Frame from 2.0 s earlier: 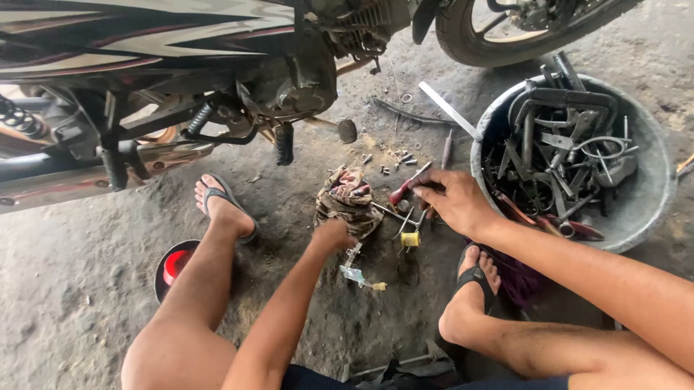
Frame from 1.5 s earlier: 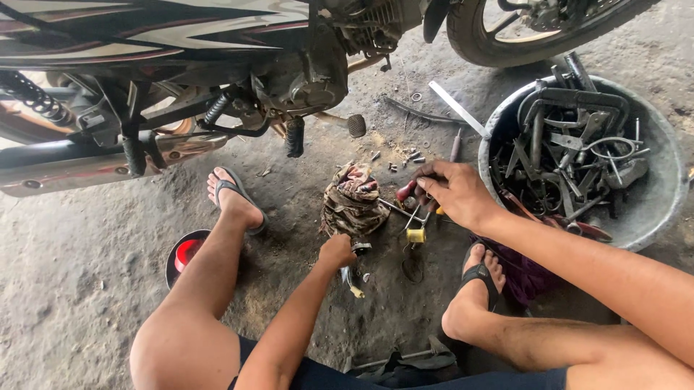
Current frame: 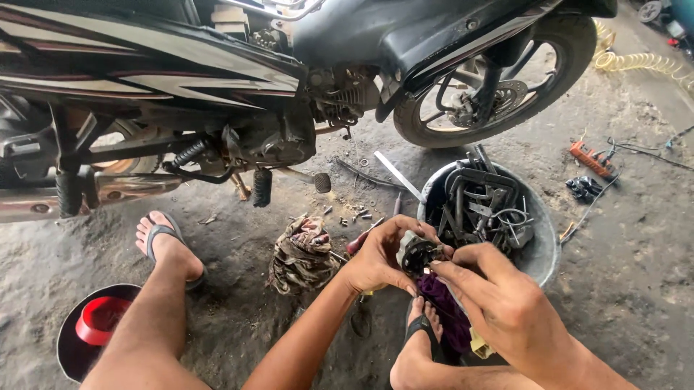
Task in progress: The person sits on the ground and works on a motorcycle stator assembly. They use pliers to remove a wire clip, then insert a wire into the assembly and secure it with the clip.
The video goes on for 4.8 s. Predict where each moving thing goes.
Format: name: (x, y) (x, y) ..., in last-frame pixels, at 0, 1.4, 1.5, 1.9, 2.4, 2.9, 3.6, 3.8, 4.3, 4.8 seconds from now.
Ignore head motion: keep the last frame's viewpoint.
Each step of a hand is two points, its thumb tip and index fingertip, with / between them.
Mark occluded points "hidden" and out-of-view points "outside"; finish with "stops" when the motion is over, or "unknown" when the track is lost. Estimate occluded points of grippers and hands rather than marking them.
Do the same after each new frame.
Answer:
round metal stator assembly with wires and cream connector: (418, 253) (414, 257) (414, 257) (411, 257) (408, 256) (407, 255) (403, 247) (396, 247) (388, 250) (389, 244)
left hand: (414, 294)/(423, 232) (418, 299)/(426, 236) (418, 299)/(427, 237) (416, 298)/(423, 238) (415, 296)/(422, 235) (416, 295)/(425, 234) (404, 286)/(418, 228) (394, 285)/(414, 226) (380, 280)/(413, 227) (380, 271)/(412, 218)
right hand: (453, 285)/(440, 267) (436, 279)/(431, 268) (436, 280)/(432, 270) (432, 283)/(429, 274) (430, 279)/(430, 270) (431, 275)/(430, 266) (448, 252)/(453, 241) (459, 249)/(452, 235) (448, 263)/(437, 253) (452, 238)/(435, 233)

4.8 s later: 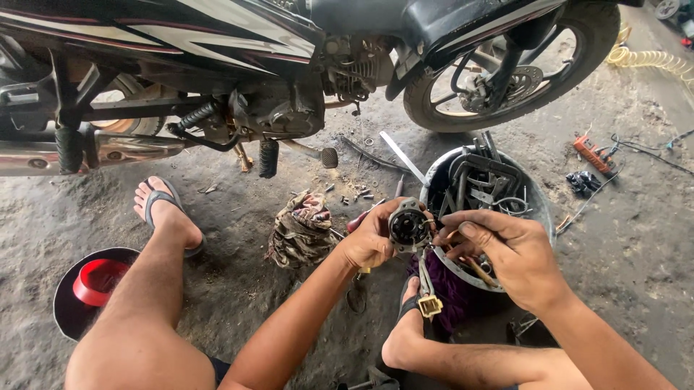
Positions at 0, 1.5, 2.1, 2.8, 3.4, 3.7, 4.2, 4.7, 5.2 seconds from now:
round metal stator assembly with wires and cream connector: (409, 226) (372, 211) (328, 266) (325, 277) (332, 273) stops
small copper wire clip: hidden hidden hidden hidden hidden (371, 214) (428, 234) (443, 235) (441, 235)
left hand: (390, 255)/(423, 205) (361, 220)/(371, 203) (336, 277)/(332, 267) (330, 287)/(329, 270) (333, 252)/(336, 239) (371, 221)/(373, 212) (418, 233)/(421, 227) (432, 233)/(434, 230) (422, 230)/(429, 231)
right hand: (468, 226)/(449, 220) (457, 221)/(453, 212) (395, 265)/(393, 260) (355, 253)/(358, 254) (345, 253)/(349, 246) (377, 217)/(383, 217) (445, 238)/(438, 228) (461, 234)/(452, 240) (460, 231)/(448, 235)

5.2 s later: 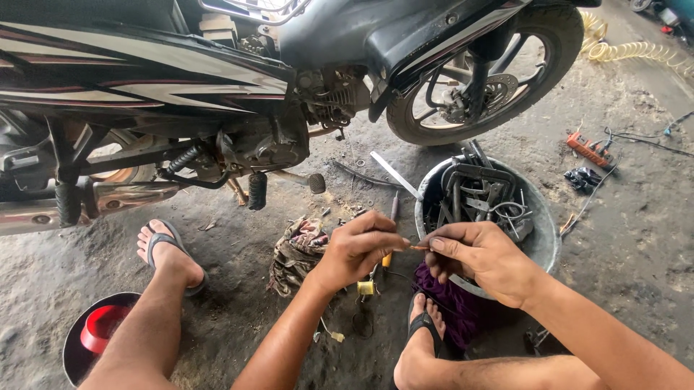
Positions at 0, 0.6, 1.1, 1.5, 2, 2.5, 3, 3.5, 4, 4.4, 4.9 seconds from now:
small copper wire clip: (418, 248) (415, 236) (408, 237) (417, 236) (412, 238) (417, 240) (414, 236) (416, 240) (419, 234) (414, 236) hidden
left hand: (396, 245)/(403, 245) (405, 239)/(407, 230) (398, 229)/(396, 246) (405, 235)/(404, 242) (401, 235)/(397, 251) (405, 239)/(400, 248) (403, 237)/(400, 241) (413, 249)/(414, 245) (412, 238)/(416, 241) (403, 240)/(404, 240) (388, 235)/(388, 234)
right hand: (436, 241)/(426, 246) (432, 250)/(431, 245) (431, 243)/(421, 241) (433, 229)/(425, 252) (430, 243)/(424, 233) (431, 233)/(431, 252) (430, 244)/(423, 236) (423, 234)/(430, 235) (423, 231)/(427, 227) (430, 234)/(428, 225) (481, 273)/(494, 275)

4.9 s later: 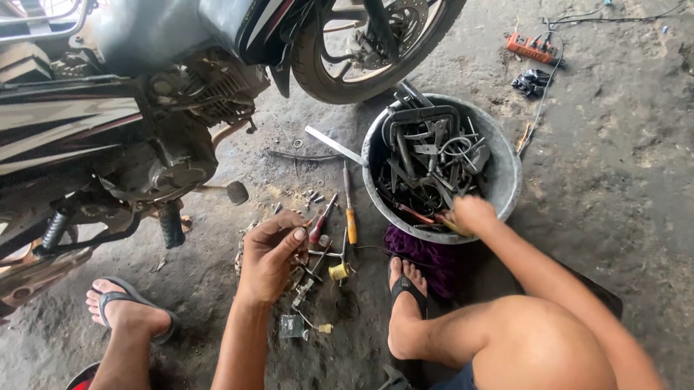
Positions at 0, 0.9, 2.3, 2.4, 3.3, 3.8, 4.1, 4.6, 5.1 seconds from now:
pliers with red and yellow handles: (450, 220) (467, 185) (256, 255) (253, 258) (265, 302) (265, 302) (261, 304) (253, 306) (257, 300)
small copper wire clip: hidden hidden hidden hidden (280, 223) (267, 237) stops
left hand: (306, 231)/(307, 228) (316, 236)/(309, 232) (335, 254)/(329, 237) (337, 251)/(330, 233) (270, 234)/(260, 226) (268, 251)/(258, 242) stops
right hand: (447, 216)/(462, 213) (491, 192)/(478, 184) (328, 234)/(331, 226) (326, 240)/(325, 228) (337, 289)/(335, 297) (338, 290)/(350, 286) (335, 290)/(348, 284) (332, 289)/(345, 283) (336, 282)/(326, 255)

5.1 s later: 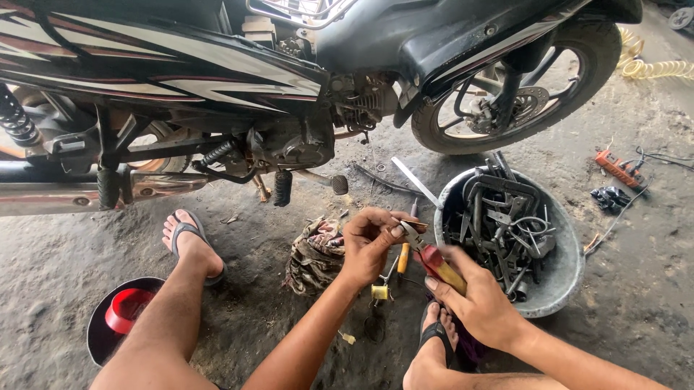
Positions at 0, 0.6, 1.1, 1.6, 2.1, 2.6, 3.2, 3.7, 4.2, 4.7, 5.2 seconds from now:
round metal stator assembly with wires and cream connector: hidden hidden hidden hidden (347, 301) (348, 299) (390, 249) (410, 254) (416, 250) stops
pliers with red and yellow handles: (430, 257) (432, 258) (434, 255) (429, 336) (423, 360) (423, 357) (352, 380) stops
left hand: (398, 232)/(391, 225) (406, 233)/(398, 226) (402, 230)/(398, 221) (383, 290)/(385, 288) (348, 292)/(354, 288) (347, 309)/(343, 294) (376, 261)/(374, 246) (394, 272)/(388, 255) (397, 269)/(400, 244) (390, 259)/(401, 245) (390, 260)/(401, 245)
right hand: (433, 285)/(428, 260) (433, 286)/(428, 287) (437, 283)/(423, 269) (450, 351)/(445, 344) (435, 372)/(438, 365) (433, 370)/(439, 363) (414, 329)/(412, 320) (438, 274)/(433, 251) (441, 275)/(439, 255) (439, 281)/(438, 262) (443, 276)/(440, 255)

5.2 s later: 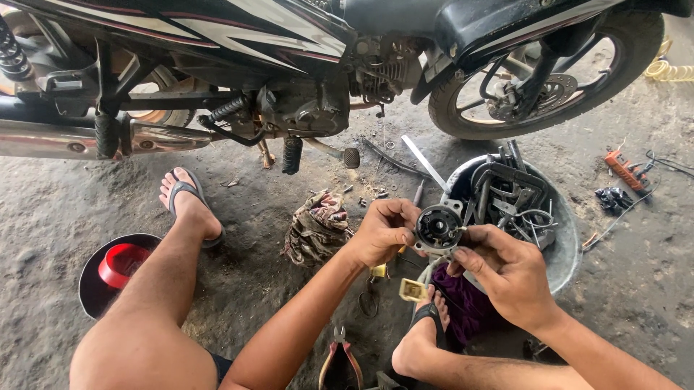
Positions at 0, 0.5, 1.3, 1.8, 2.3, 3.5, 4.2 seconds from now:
round metal stator assembly with wires and cream connector: (438, 229) (443, 220) (422, 225) (422, 225) (427, 229) (405, 224) (361, 185)
left hand: (410, 237)/(420, 224) (422, 234)/(437, 190) (426, 260)/(432, 205) (430, 266)/(429, 208) (440, 268)/(441, 211) (415, 259)/(430, 209) (387, 213)/(377, 160)
right hand: (460, 259)/(458, 238) (467, 243)/(452, 230) (458, 257)/(458, 227) (457, 244)/(466, 237) (489, 226)/(487, 210) (457, 234)/(458, 215) (356, 370)/(359, 365)

